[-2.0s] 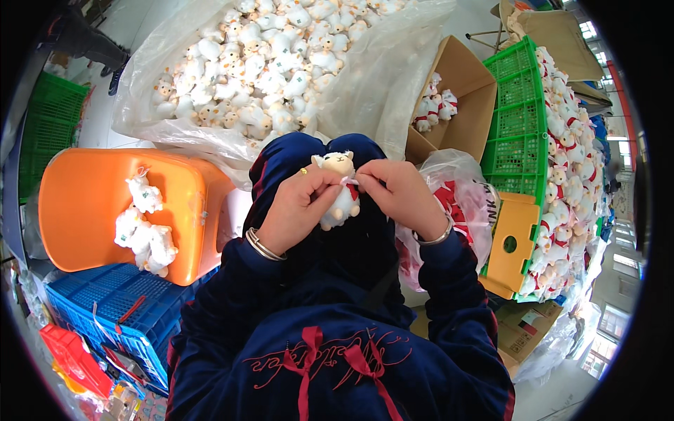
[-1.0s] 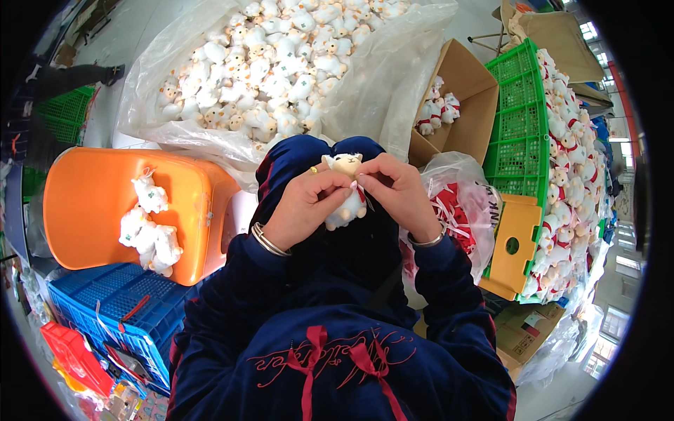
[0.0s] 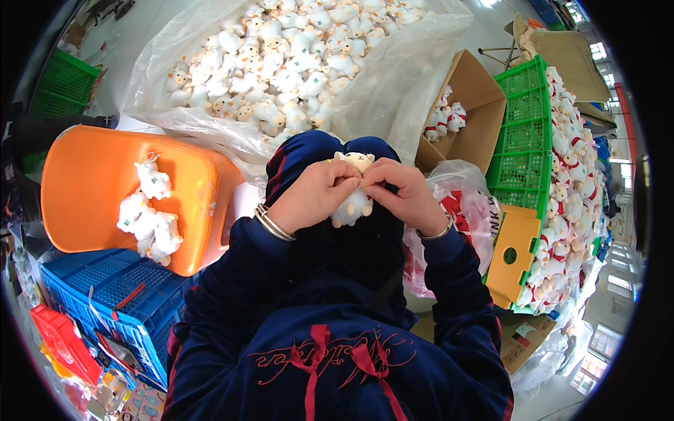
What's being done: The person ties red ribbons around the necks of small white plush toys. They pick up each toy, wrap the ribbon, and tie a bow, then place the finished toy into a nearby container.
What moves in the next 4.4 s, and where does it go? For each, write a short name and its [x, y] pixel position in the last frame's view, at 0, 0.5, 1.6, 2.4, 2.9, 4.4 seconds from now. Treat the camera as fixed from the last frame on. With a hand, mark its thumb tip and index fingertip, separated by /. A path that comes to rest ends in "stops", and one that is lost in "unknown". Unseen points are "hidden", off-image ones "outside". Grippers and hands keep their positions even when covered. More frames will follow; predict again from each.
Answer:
red cape with pink ribbon: [365, 185] [363, 184] [360, 191] [361, 190] [365, 190] [367, 209]
left hand: [355, 181]/[357, 183] [358, 182]/[359, 184] [354, 190]/[357, 187] [343, 190]/[341, 188] [351, 184]/[342, 195] [357, 211]/[343, 210]
right hand: [367, 187]/[365, 186] [368, 189]/[371, 184] [367, 197]/[367, 189] [373, 194]/[371, 183] [390, 177]/[379, 196] [399, 221]/[402, 204]

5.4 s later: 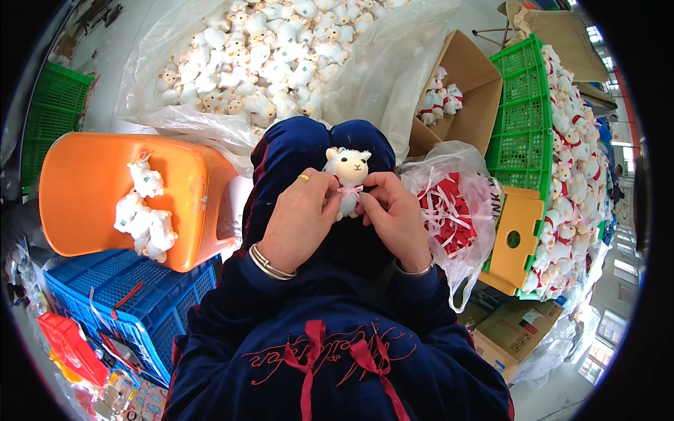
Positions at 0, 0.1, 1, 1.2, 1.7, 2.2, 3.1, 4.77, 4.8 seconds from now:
left hand: [338, 194]/[332, 188] [340, 194]/[332, 187] [336, 195]/[332, 187] [336, 195]/[333, 188] [336, 193]/[333, 192] [339, 197]/[339, 191] [329, 193]/[326, 190] [328, 185]/[325, 191] [330, 185]/[325, 192]
right hand: [360, 196]/[362, 186] [358, 195]/[362, 185] [363, 185]/[359, 187] [359, 188]/[357, 191] [363, 188]/[363, 192] [366, 186]/[370, 189] [349, 183]/[351, 187] stops

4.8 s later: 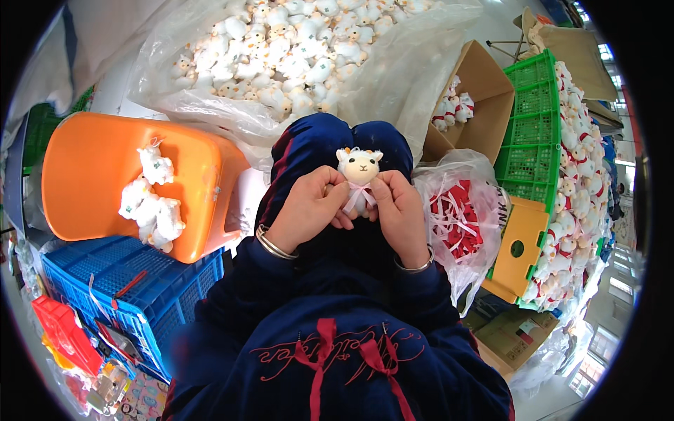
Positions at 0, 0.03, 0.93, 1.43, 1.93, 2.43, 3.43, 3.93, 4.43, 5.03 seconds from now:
white plush lamb: [359, 183] [359, 183] [360, 181] [362, 182] [362, 182] [362, 181] [361, 181] [360, 180] [355, 177] [369, 172]
red cape with pink ribbon: [359, 191] [359, 190] [359, 185] [364, 188] [365, 188] [364, 189] [358, 184] [359, 185] [362, 181] [379, 177]
left hand: [349, 183]/[345, 189] [350, 184]/[345, 190] [354, 187]/[348, 192] [356, 186]/[348, 193] [354, 186]/[349, 194] [359, 188]/[347, 193] [344, 176]/[340, 179] [361, 182]/[347, 158] [351, 196]/[343, 165] [364, 206]/[356, 189]
right hand: [373, 180]/[369, 188] [373, 180]/[369, 187] [367, 185]/[366, 193] [372, 189]/[368, 188] [372, 187]/[373, 190] [368, 185]/[370, 188] [374, 179]/[372, 187] [374, 178]/[370, 188] [361, 210]/[380, 177] [367, 209]/[392, 173]

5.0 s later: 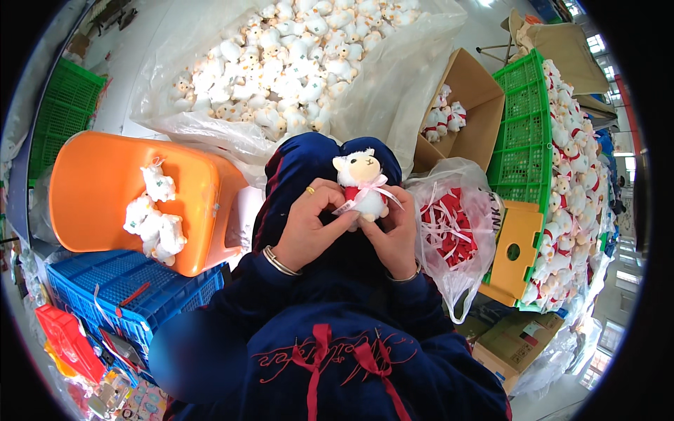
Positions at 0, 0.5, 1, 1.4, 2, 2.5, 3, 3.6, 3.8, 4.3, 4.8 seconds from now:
white plush lamb: [363, 186] [443, 136] [467, 109] stops
red cape with pink ribbon: [366, 189] [452, 143] hidden hidden hidden hidden hidden hidden hidden hidden hidden
white plush lamb: [158, 183] [158, 183] [158, 183] [158, 183] [158, 183] [171, 185] [364, 269] [372, 279] stops
white plush lamb: [139, 214] [139, 214] [139, 214] [142, 208] [121, 195] [160, 167] [204, 195] [333, 262] stops
white plush lamb: [172, 234] [172, 234] [172, 234] [172, 234] [172, 234] [172, 234] [172, 234] [203, 245] [219, 250] [287, 268] [324, 268]
white plush lamb: [154, 241] [154, 241] [154, 241] [154, 241] [154, 241] [154, 241] [154, 241] hidden hidden hidden [328, 306]
red cape with pink ribbon: hidden hidden hidden hidden hidden hidden hidden [391, 184] [393, 190] [389, 178] [343, 176]
left hand: [352, 217]/[344, 201] [358, 209]/[358, 198] [271, 196]/[269, 189] [150, 204]/[130, 193] [132, 184]/[113, 192] [168, 162]/[163, 166] [368, 275]/[353, 246] [166, 230]/[148, 202] [158, 201]/[142, 174] [277, 293]/[301, 246] [306, 283]/[323, 246]
right hand: [357, 221]/[379, 185] [441, 168]/[470, 145] [442, 210]/[450, 197] [445, 206]/[445, 207] [463, 214]/[461, 213] [459, 210]/[457, 211] [478, 194]/[472, 195] [417, 178]/[409, 175] [413, 179]/[405, 175] [406, 161]/[396, 158] [349, 179]/[343, 172]

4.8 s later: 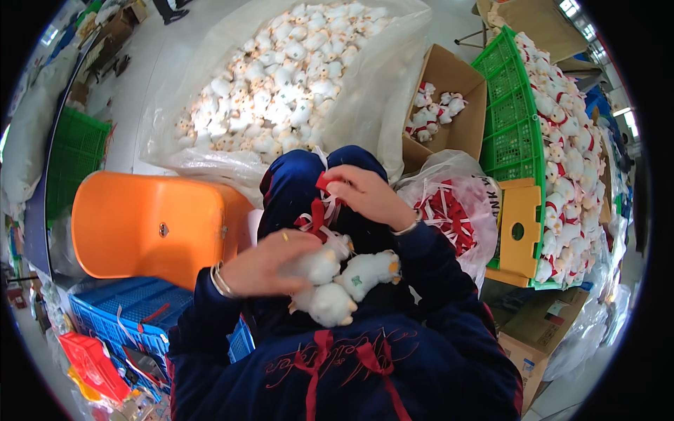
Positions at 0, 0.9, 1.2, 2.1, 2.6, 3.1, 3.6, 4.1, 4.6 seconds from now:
white plush lamb: [314, 265] [306, 244] [306, 244] [306, 244] [287, 244] [328, 228] [335, 217] [312, 196] [331, 201]
red cape with pink ribbon: [326, 184] [344, 180] [319, 173] [319, 184] [282, 169] [305, 207] [352, 213] [330, 181] [344, 195]
left hand: [306, 285]/[317, 249] [322, 174]/[325, 168] [314, 159]/[312, 158] [296, 186]/[309, 183] [279, 167]/[276, 169] [315, 210]/[319, 199] [338, 243]/[338, 205] [316, 195]/[322, 185] [338, 206]/[338, 196]
right hand: [331, 186]/[327, 181] [364, 201]/[363, 192] [360, 228]/[360, 212] [356, 168]/[353, 162] [293, 254]/[281, 236] [329, 247]/[308, 206] [342, 234]/[319, 195] [364, 179]/[359, 163] [348, 192]/[354, 193]

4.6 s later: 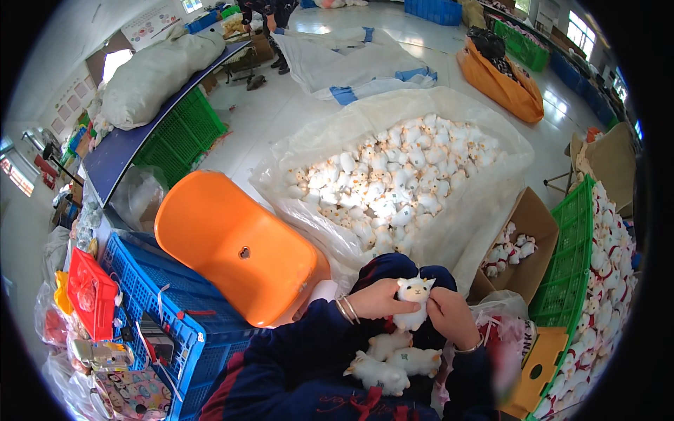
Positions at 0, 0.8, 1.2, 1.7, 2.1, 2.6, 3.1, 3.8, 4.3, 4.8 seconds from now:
left hand: [419, 308]/[419, 301] [414, 307]/[398, 297] [399, 305]/[382, 299] [406, 302]/[396, 299] [410, 300]/[407, 294] [419, 296]/[421, 291] [420, 300]/[424, 294] [417, 295]/[422, 290] [413, 295]/[417, 288] [413, 301]/[419, 292]
right hand: [429, 301]/[432, 303] [426, 300]/[426, 302] [422, 297]/[425, 298] [422, 300]/[424, 299] [430, 304]/[433, 305] [424, 303]/[426, 299] [419, 292]/[419, 288] [439, 284]/[434, 280] [440, 293]/[443, 290] [426, 301]/[427, 299]

